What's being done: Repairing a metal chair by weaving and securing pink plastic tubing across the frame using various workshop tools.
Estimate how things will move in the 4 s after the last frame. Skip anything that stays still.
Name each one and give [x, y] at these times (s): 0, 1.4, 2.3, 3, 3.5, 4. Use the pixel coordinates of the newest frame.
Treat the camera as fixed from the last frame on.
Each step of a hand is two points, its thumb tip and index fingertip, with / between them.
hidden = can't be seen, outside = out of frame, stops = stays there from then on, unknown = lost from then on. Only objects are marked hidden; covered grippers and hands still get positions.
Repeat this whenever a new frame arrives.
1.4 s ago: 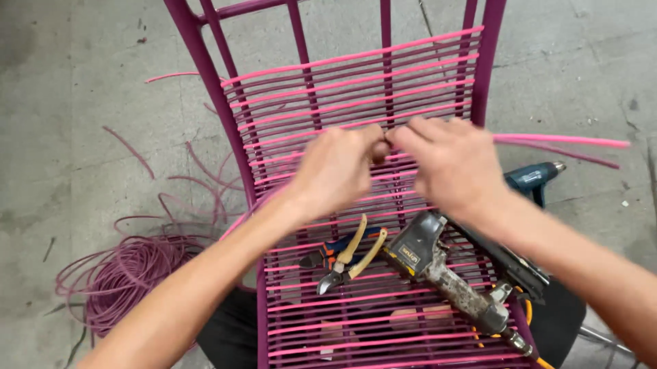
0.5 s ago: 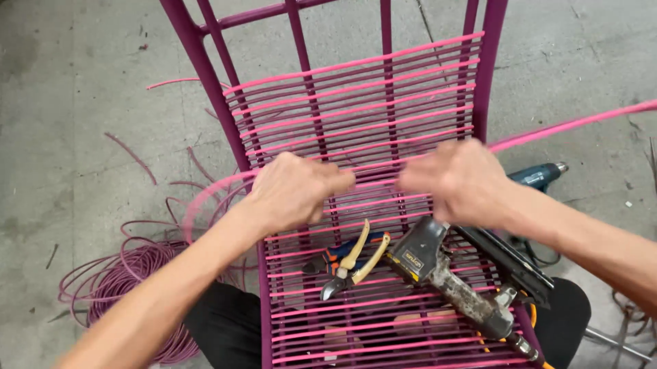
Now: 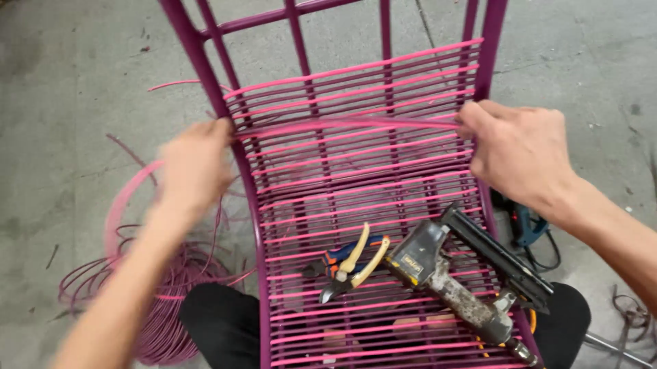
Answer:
pink and purple tubing strands: [334, 124] [342, 92] [346, 74] [324, 70] [333, 69] [336, 73]
left hand: [237, 151]/[241, 125] [419, 62]/[443, 28] [444, 37]/[445, 26] [426, 36]/[432, 38] [432, 39]/[440, 31] [430, 44]/[439, 35]
right hand: [478, 142]/[463, 124] [481, 30]/[488, 17] [479, 46]/[486, 26] [486, 70]/[471, 37] [488, 71]/[465, 32] [495, 68]/[489, 40]

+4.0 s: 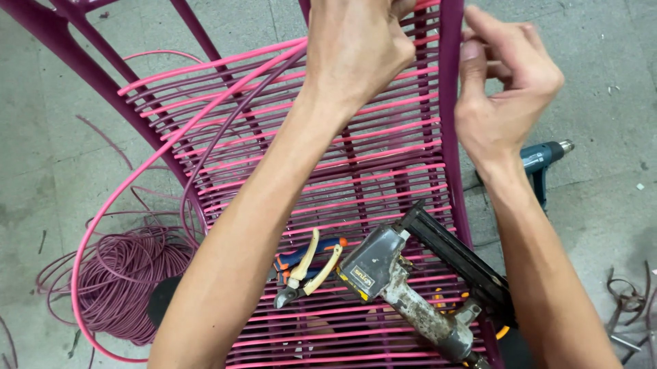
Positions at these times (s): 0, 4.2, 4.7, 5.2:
pink and purple tubing strands: [275, 64] [285, 83] [288, 82] [292, 84]
pneumatic staple gun: [413, 281] hidden hidden [504, 152]
left hand: [394, 18]/[404, 6] [398, 38]/[391, 20] [399, 36]/[390, 14] [400, 36]/[392, 24]

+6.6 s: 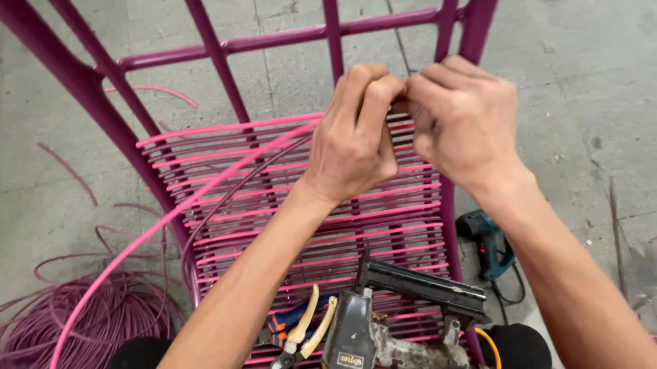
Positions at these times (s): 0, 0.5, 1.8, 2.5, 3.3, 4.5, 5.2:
pink and purple tubing strands: [287, 139] [221, 179] [292, 124] [278, 134] [216, 192] [191, 155] [192, 153]
blue Bosch heat gun: [483, 232] [483, 232] [483, 232] [490, 222] [576, 210] [495, 230] [441, 217]
left hand: [379, 115]/[392, 89] [294, 141]/[314, 120] [288, 129]/[282, 126] [287, 140]/[272, 140] [284, 156]/[304, 111] [280, 121]/[314, 102] [289, 129]/[296, 106]
right hand: [418, 103]/[414, 99] [402, 99]/[398, 90] [445, 100]/[455, 93] [471, 262]/[497, 239] [545, 324]/[524, 291] [475, 334]/[469, 268] [428, 322]/[414, 283]

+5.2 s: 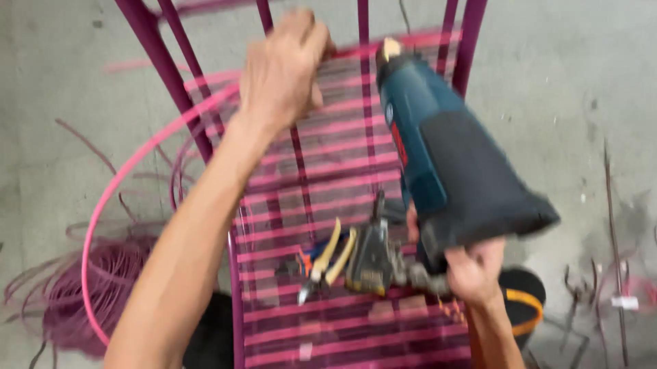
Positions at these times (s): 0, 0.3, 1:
pink and purple tubing strands: [228, 95] [226, 85] [231, 82]
blue Bosch heat gun: [452, 154] [436, 150] [463, 140]
left hand: [313, 75]/[322, 49] [313, 49]/[324, 40] [320, 42]/[328, 40]
right hand: [443, 233]/[430, 204] [429, 237]/[429, 216] [430, 224]/[431, 207]

